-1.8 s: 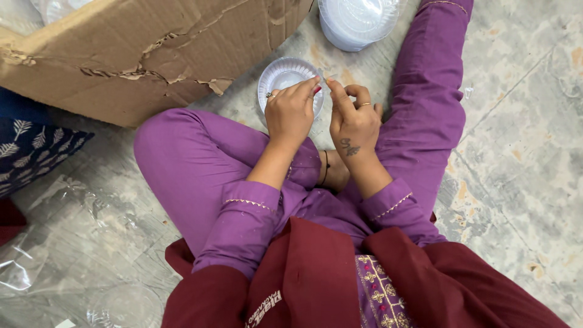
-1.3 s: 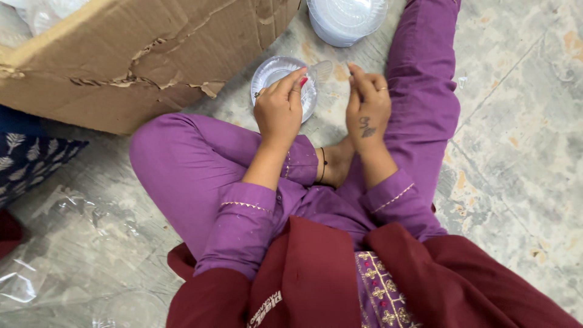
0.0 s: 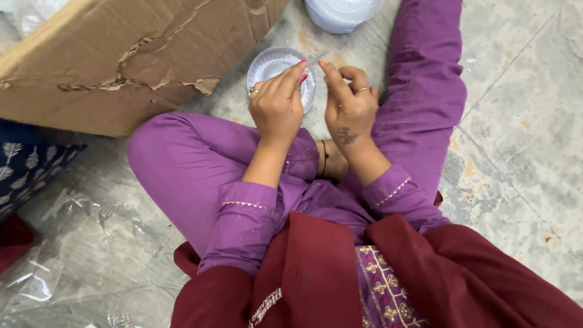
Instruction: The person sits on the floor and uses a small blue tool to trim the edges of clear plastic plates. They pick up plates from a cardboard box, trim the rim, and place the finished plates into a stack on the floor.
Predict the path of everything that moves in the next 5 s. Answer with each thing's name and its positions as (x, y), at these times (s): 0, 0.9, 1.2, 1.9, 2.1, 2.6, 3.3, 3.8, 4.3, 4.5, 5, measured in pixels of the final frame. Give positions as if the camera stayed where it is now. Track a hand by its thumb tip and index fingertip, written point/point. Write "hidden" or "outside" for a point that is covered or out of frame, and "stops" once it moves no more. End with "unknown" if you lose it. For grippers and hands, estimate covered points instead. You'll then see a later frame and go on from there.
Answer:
small blue trimming tool: (321, 61) (355, 57) (341, 62) (330, 80) (330, 79) (338, 75) (342, 78) (354, 72) (348, 72) (347, 71) (366, 65)
clear plastic plate: (305, 73) (316, 89) (312, 95) (307, 80) (307, 79) (312, 78) (316, 82) (315, 78) (320, 78) (317, 78) (323, 90)
left hand: (303, 75)/(303, 62) (296, 78)/(296, 65) (297, 75)/(296, 72) (305, 80)/(306, 68) (304, 80)/(305, 68) (302, 76)/(306, 66) (312, 81)/(315, 72) (305, 80)/(310, 69) (312, 82)/(316, 74) (311, 81)/(315, 72) (301, 71)/(300, 56)
right hand: (335, 79)/(330, 62) (359, 58)/(347, 54) (345, 64)/(342, 58) (327, 83)/(333, 69) (329, 79)/(336, 65) (341, 76)/(344, 62) (346, 75)/(353, 58) (356, 73)/(359, 57) (351, 76)/(354, 62) (350, 73)/(354, 59) (373, 52)/(357, 60)

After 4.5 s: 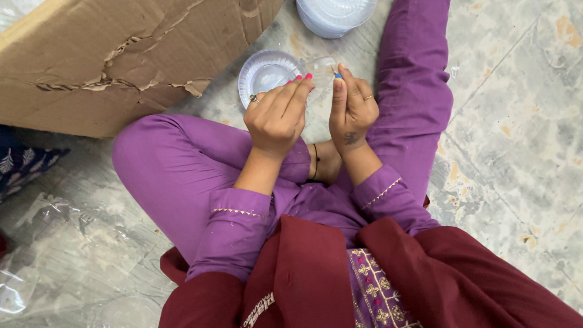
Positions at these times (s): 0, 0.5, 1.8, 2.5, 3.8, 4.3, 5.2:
small blue trimming tool: (338, 76) (356, 70) (340, 105) (339, 111) (333, 120) (337, 109) (333, 114)
clear plastic plate: (310, 82) (315, 93) (308, 139) (303, 138) (291, 127) (296, 130) (292, 126)
left hand: (304, 85)/(307, 76) (293, 75)/(292, 59) (324, 103)/(283, 110) (321, 100)/(282, 104) (305, 88)/(268, 97) (309, 90)/(271, 98) (303, 87)/(265, 99)
right hand: (341, 78)/(345, 64) (363, 58)/(347, 64) (345, 91)/(333, 113) (344, 158)/(345, 123) (328, 133)/(341, 125) (328, 140)/(333, 116) (323, 128)/(325, 119)

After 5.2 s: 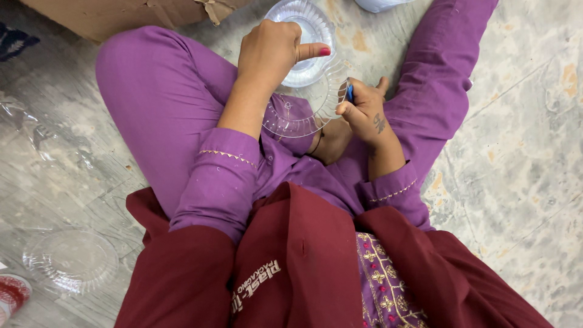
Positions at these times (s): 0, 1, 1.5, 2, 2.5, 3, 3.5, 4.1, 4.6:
small blue trimming tool: (350, 93) (348, 88) (351, 86) (349, 88) (398, 50) (330, 65) (356, 72) (384, 70) (386, 70)
clear plastic plate: (303, 94) (303, 88) (303, 85) (293, 69) outside outside outside hidden hidden
clear plastic plate: (299, 42) (299, 42) (299, 42) (299, 42) (295, 42) (295, 43) (309, 29) (346, 18) (355, 12)
left hand: (330, 54)/(284, 55) (323, 45)/(280, 50) (326, 44)/(282, 51) (311, 17)/(276, 35) (271, 30)/(251, 28) (282, 47)/(252, 29) (268, 10)/outside (297, 16)/(300, 5) (321, 42)/(323, 32)
right hand: (338, 104)/(339, 96) (320, 117)/(340, 96) (321, 122)/(341, 84) (335, 91)/(347, 91) (408, 28)/(394, 34) (318, 64)/(330, 54) (336, 56)/(339, 64) (383, 39)/(378, 53) (390, 36)/(382, 50)

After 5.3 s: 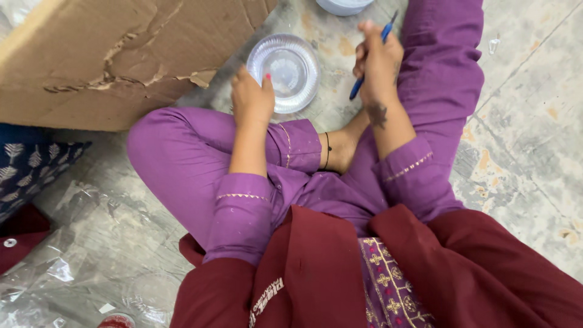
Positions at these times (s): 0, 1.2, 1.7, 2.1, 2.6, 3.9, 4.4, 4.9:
small blue trimming tool: (374, 55) (451, 64) hidden hidden hidden (503, 135) outside (275, 5)
clear plastic plate: (281, 71) (308, 45) (320, 36) (307, 45) (303, 53) outside outside outside
clear plastic plate: hidden (282, 67) (282, 67) (282, 67) (282, 67) (282, 67) (282, 67) (267, 43)
left hand: (265, 74)/(241, 64) (273, 56)/(263, 31) (281, 49)/(272, 25) (275, 41)/(263, 17) (260, 53)/(243, 25) outside unknown
right hand: (365, 27)/(355, 32) (435, 31)/(444, 48) outside outside (522, 48)/outside (513, 108)/outside (273, 20)/outside (263, 2)/outside

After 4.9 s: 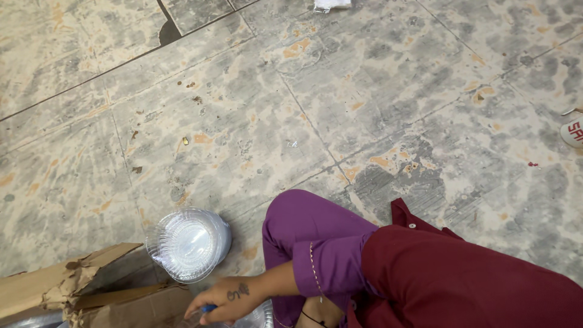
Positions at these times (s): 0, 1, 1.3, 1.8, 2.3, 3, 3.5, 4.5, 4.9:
small blue trimming tool: (208, 309) (210, 305) outside outside (228, 319) (234, 293) (228, 302) (226, 286) (226, 281)
clear plastic plate: (230, 321) outside outside outside outside (259, 316) (270, 322) outside (238, 318)
left hand: (180, 308)/(169, 316) (187, 318)/(180, 320) (186, 317)/(180, 318) (179, 320)/(175, 318) outside outside outside outside outside
right hand: (200, 324)/(185, 320) (204, 325)/(187, 315) outside outside (226, 308)/(227, 312) (236, 318)/(233, 312) (212, 294)/(231, 311) (228, 297)/(240, 297) (217, 302)/(214, 297)

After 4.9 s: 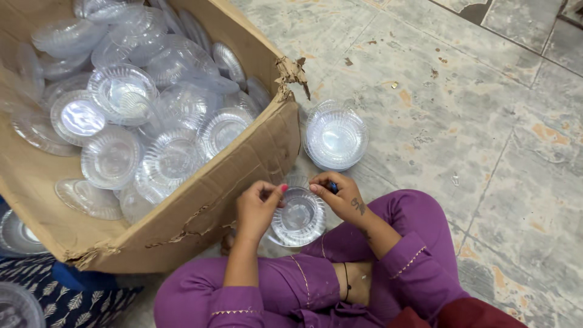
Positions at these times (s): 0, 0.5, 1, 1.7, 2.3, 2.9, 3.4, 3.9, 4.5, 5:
small blue trimming tool: (332, 187) (321, 196) (321, 188) (310, 189) (310, 193) (315, 186) (317, 186) (318, 184) (338, 186) (316, 194)
clear plastic plate: (296, 211) (310, 227) (295, 213) (285, 214) (283, 214) (285, 213) (283, 216) (286, 216) (308, 212) (291, 217)
left hand: (285, 189)/(280, 194) (303, 200)/(304, 199) (283, 183)/(282, 181) (286, 188)/(288, 177) (293, 192)/(293, 177) (298, 193)/(297, 177) (294, 196)/(297, 177) (298, 195)/(300, 180) (291, 196)/(296, 187) (296, 197)/(294, 183)
right hand: (314, 189)/(313, 184) (320, 199)/(304, 185) (312, 193)/(314, 176) (309, 191)/(308, 176) (306, 195)/(306, 182) (314, 187)/(313, 176) (321, 185)/(320, 174) (320, 183)/(319, 173) (320, 183)/(323, 179) (317, 193)/(320, 185)

